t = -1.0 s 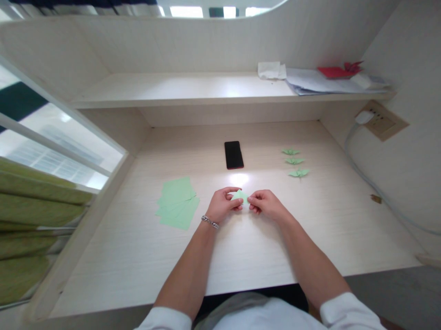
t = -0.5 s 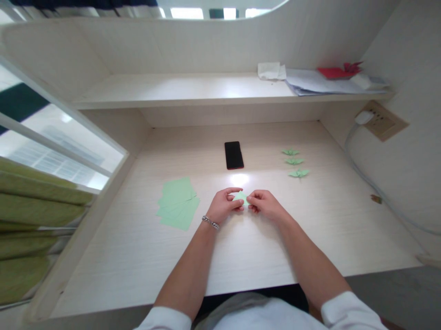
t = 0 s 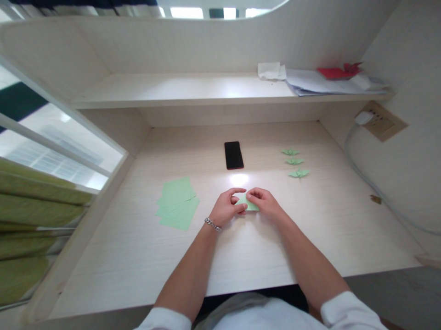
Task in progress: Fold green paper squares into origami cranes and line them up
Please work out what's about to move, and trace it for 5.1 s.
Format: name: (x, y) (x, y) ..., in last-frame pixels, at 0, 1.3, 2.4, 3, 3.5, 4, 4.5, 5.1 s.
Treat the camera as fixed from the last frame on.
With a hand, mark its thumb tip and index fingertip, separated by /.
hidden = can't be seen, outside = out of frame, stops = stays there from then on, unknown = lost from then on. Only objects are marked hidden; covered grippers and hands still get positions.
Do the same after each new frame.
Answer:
partly folded green origami paper: (245, 202) (245, 200) (238, 192) (241, 198) (240, 198) (245, 208) (248, 206) (245, 194)
left hand: (248, 207)/(247, 192) (247, 203)/(244, 190) (240, 195)/(234, 185) (241, 192)/(239, 194) (237, 190)/(237, 192) (245, 202)/(244, 203) (246, 199)/(245, 197) (243, 193)/(240, 190)
right hand: (247, 197)/(248, 200) (249, 197)/(251, 202) (255, 190)/(256, 195) (251, 198)/(251, 201) (254, 201)/(253, 203) (251, 202)/(252, 204) (253, 198)/(255, 200) (248, 199)/(245, 190)

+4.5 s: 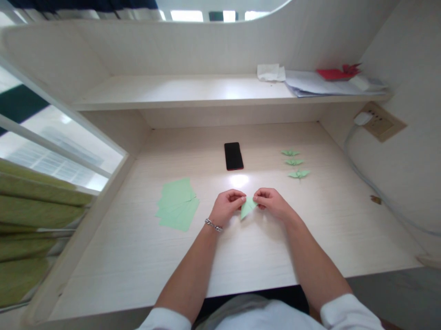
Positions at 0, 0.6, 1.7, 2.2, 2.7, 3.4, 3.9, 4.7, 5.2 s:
partly folded green origami paper: (248, 206) (245, 194) (248, 192) stops
right hand: (254, 199)/(255, 201) (248, 200)/(245, 190) stops

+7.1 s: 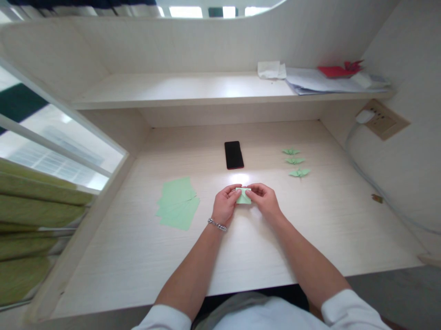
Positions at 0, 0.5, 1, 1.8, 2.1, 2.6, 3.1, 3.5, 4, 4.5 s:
left hand: (242, 191)/(241, 186) (239, 189)/(237, 185) (247, 196)/(244, 192) (245, 194)/(244, 192) (246, 196)/(245, 193) (247, 197)/(245, 194) (246, 193)/(246, 192) (247, 194)/(247, 191) (252, 197)/(250, 196) (253, 200)/(251, 197)
right hand: (247, 192)/(247, 189) (245, 196)/(248, 189) (250, 191)/(253, 182) (249, 192)/(248, 189) (250, 192)/(248, 187) (249, 193)/(248, 189) (249, 191)/(250, 191) (252, 188)/(252, 189) (254, 186)/(255, 187) (252, 188)/(252, 189)

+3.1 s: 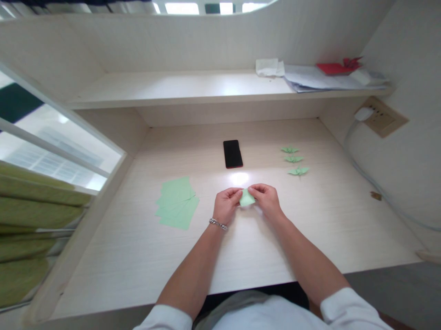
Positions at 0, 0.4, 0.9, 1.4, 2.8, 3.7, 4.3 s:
partly folded green origami paper: (246, 197) (249, 194) (250, 192) (247, 193) (243, 187) (243, 194) (241, 190)
left hand: (245, 192)/(245, 191) (247, 193)/(246, 189) (251, 196)/(249, 195) (252, 199)/(250, 196) (241, 187)/(243, 192) (244, 191)/(242, 192) (242, 191)/(239, 190)

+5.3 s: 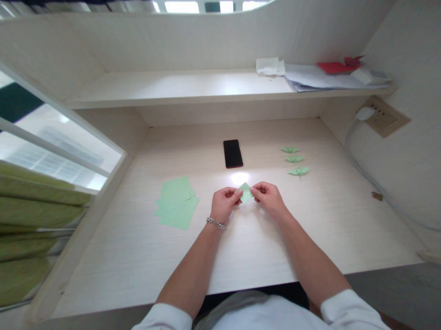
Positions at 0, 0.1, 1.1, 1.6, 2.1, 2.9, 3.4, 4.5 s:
partly folded green origami paper: (245, 192) (244, 192) (244, 199) (243, 201) stops
right hand: (250, 190)/(251, 191) (247, 194)/(248, 193) (247, 196)/(247, 196) (247, 200)/(244, 194) (247, 202)/(242, 196) (248, 194)/(244, 198) (245, 202)/(243, 198) (244, 201)/(244, 197)

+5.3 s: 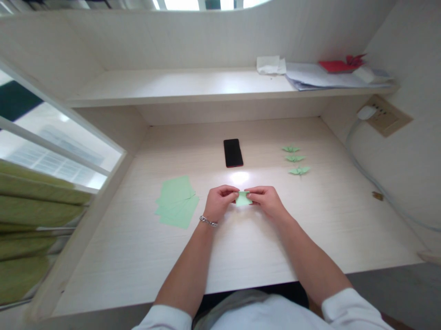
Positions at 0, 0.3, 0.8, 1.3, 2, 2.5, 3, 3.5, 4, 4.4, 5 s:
left hand: (239, 194)/(239, 192) (237, 194)/(237, 191) (238, 197)/(240, 195) (238, 195)/(242, 193) (242, 195)/(239, 189) (240, 192)/(240, 187) (242, 193)/(239, 186) (242, 193)/(238, 186) (236, 187)/(235, 182) (242, 194)/(237, 186) (242, 195)/(238, 187)
right hand: (247, 197)/(245, 192) (248, 197)/(245, 192) (248, 195)/(246, 197) (245, 199)/(242, 197) (244, 197)/(242, 196) (243, 198)/(240, 196) (242, 198)/(240, 196) (242, 197)/(241, 196) (240, 198)/(244, 196) (241, 196)/(246, 196) (241, 199)/(242, 202)

